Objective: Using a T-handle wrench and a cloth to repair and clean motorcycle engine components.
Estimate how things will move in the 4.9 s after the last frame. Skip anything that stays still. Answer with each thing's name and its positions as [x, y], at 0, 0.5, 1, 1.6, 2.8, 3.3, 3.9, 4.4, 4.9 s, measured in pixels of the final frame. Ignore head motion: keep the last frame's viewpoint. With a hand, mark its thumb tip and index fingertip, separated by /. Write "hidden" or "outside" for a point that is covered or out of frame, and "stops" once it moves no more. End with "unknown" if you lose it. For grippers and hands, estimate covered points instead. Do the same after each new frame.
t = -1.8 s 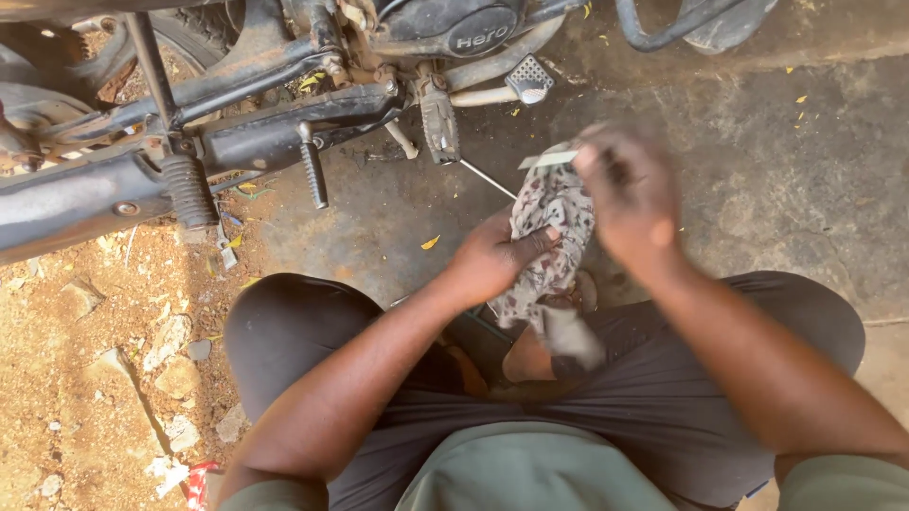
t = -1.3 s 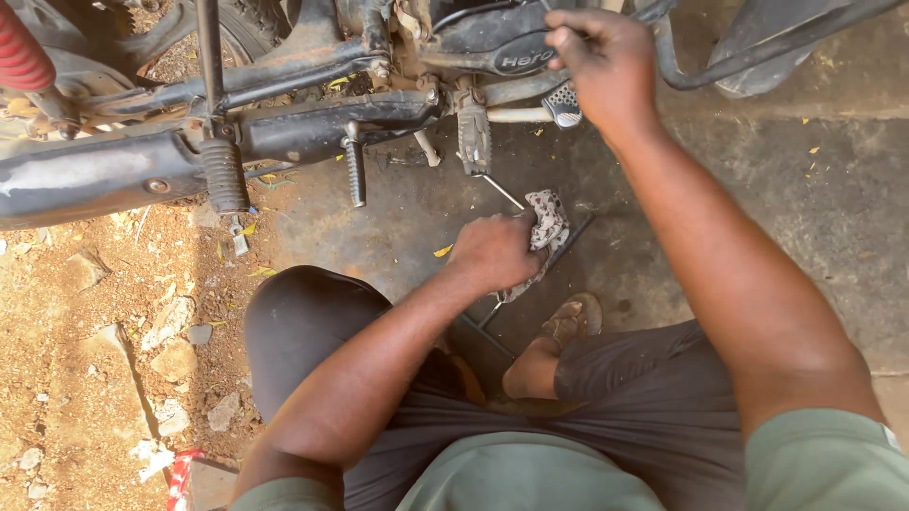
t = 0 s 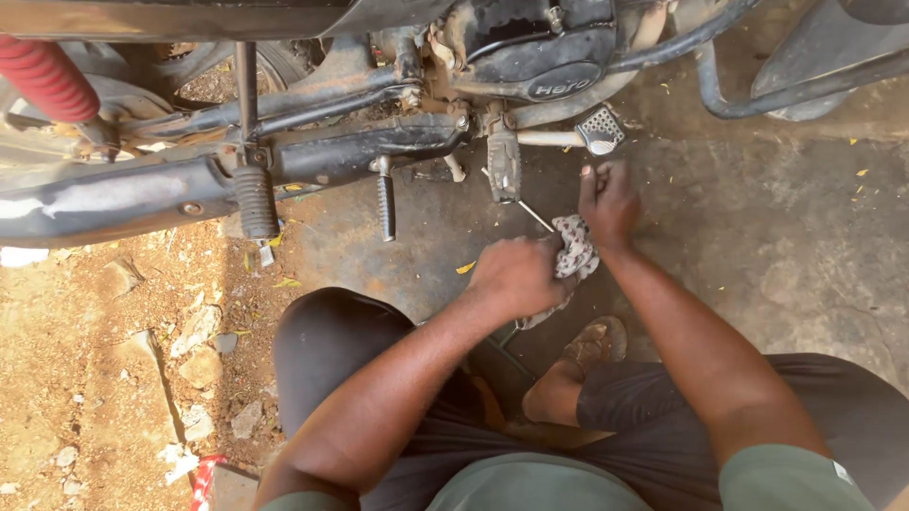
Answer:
patterned cloth rag: [568, 258] [537, 195] [557, 215] [485, 297] stops
teal T-handle socket wrench: [517, 329] [537, 298] [535, 287] [624, 277] [542, 188] [577, 189] [571, 182] stops
left hand: [573, 282]/[548, 261] [557, 213]/[527, 190] [568, 235]/[536, 214] [570, 302]/[576, 276] [541, 197]/[554, 208] [569, 192]/[582, 203] [556, 171]/[557, 196] [561, 162]/[560, 187] [559, 157]/[557, 180]
right hand: [583, 173]/[599, 181] [537, 298]/[528, 288] [506, 268]/[498, 251] [611, 268]/[608, 264] [538, 294]/[564, 220] [584, 275]/[613, 219] [521, 349]/[554, 275] [550, 308]/[595, 253] [580, 290]/[652, 244]

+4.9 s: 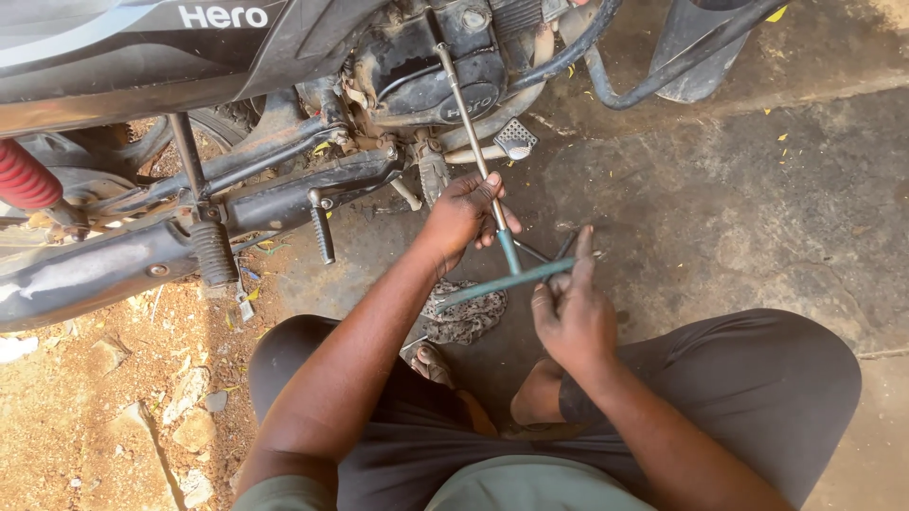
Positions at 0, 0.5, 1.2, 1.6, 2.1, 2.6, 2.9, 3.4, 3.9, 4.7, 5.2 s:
left hand: [495, 171]/[500, 192] [491, 165]/[504, 182] [496, 161]/[504, 175] [492, 160]/[502, 174] [490, 157]/[502, 172] [490, 154]/[501, 170] [490, 156]/[501, 171] [485, 153]/[496, 169] [482, 149]/[498, 163] [515, 291]/[509, 283] [507, 278]/[498, 268]
right hand: [538, 288]/[592, 233] [518, 299]/[554, 252] [522, 300]/[541, 245] [524, 303]/[544, 246] [555, 279]/[588, 231] [497, 326]/[518, 271] [542, 286]/[580, 228] [532, 293]/[568, 234] [496, 294]/[533, 245] [531, 257]/[573, 205] [496, 261]/[517, 224]

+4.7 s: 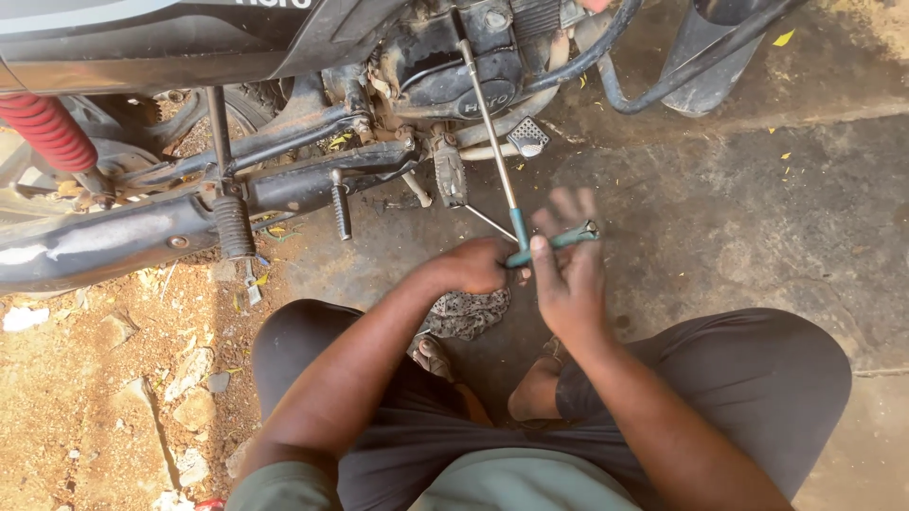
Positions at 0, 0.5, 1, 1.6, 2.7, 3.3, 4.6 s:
left hand: [523, 282]/[516, 276] [515, 271]/[506, 263] [512, 288]/[497, 259] [493, 289]/[485, 274] [503, 279]/[505, 270] [493, 281]/[485, 277] [492, 283]/[482, 281]
right hand: [542, 240]/[583, 194] [506, 248]/[528, 213] [510, 238]/[539, 234] [509, 226]/[526, 226] [511, 238]/[516, 178] stops

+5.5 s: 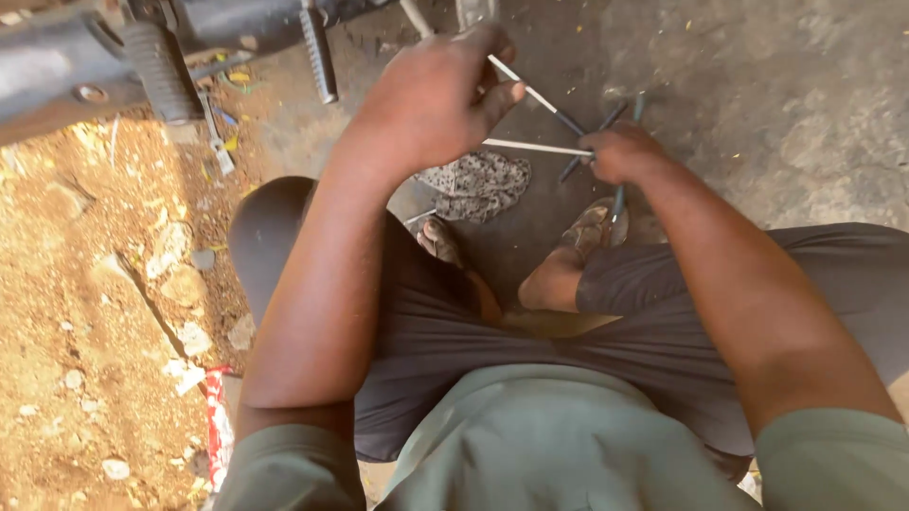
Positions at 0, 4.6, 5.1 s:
patterned cloth rag: [476, 185] outside outside
left hand: [518, 89]/[500, 54] [375, 0]/outside [376, 1]/outside
right hand: [594, 164]/[586, 154] outside outside

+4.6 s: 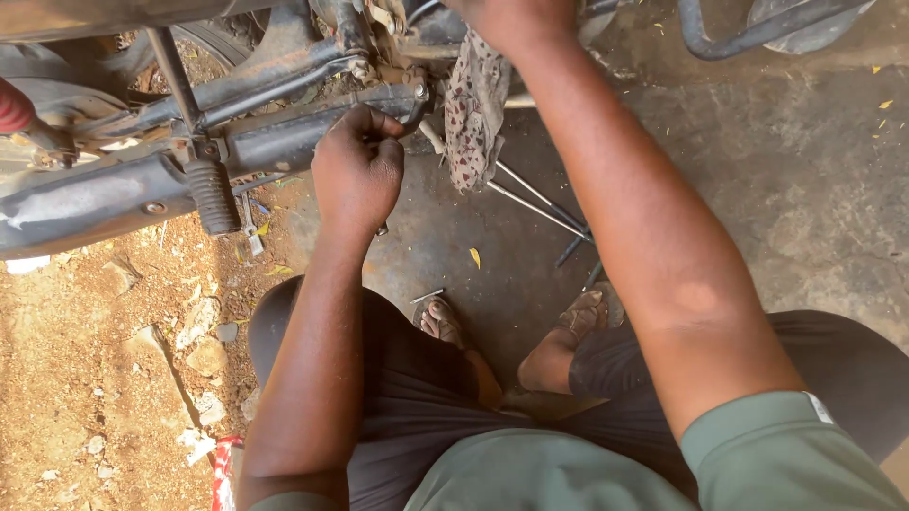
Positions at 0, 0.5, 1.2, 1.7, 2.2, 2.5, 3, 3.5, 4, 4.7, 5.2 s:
patterned cloth rag: [476, 97] [477, 91] [496, 67] [492, 57] [488, 48] [477, 37] [459, 28] [473, 25] [507, 15] [488, 20] [484, 19]
right hand: outside [393, 9]/[446, 11] [530, 13]/[521, 5] unknown

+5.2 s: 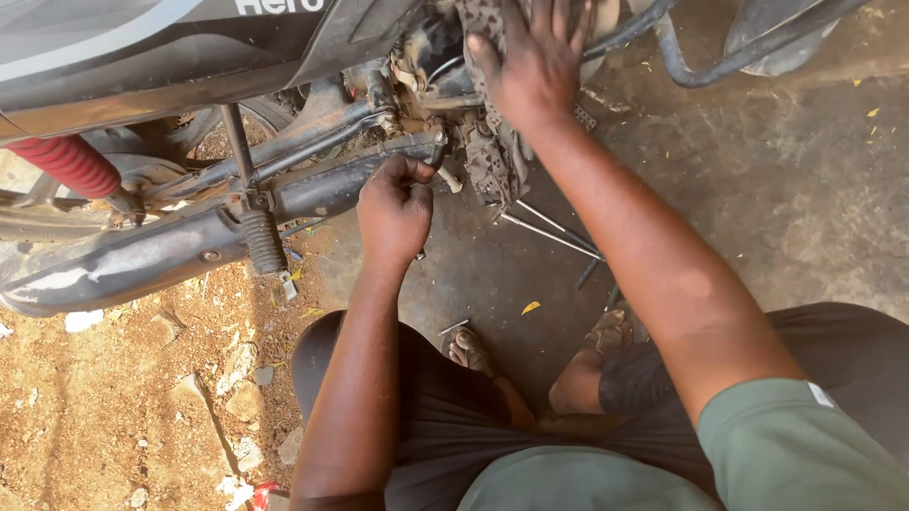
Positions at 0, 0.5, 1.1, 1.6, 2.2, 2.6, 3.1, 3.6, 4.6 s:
patterned cloth rag: [500, 71] [529, 52] [510, 63] [490, 73] [466, 84] [479, 85] [518, 83] [513, 90] [542, 51]
right hand: [473, 49]/outside [445, 84]/[433, 41] [446, 65]/[445, 32] unknown

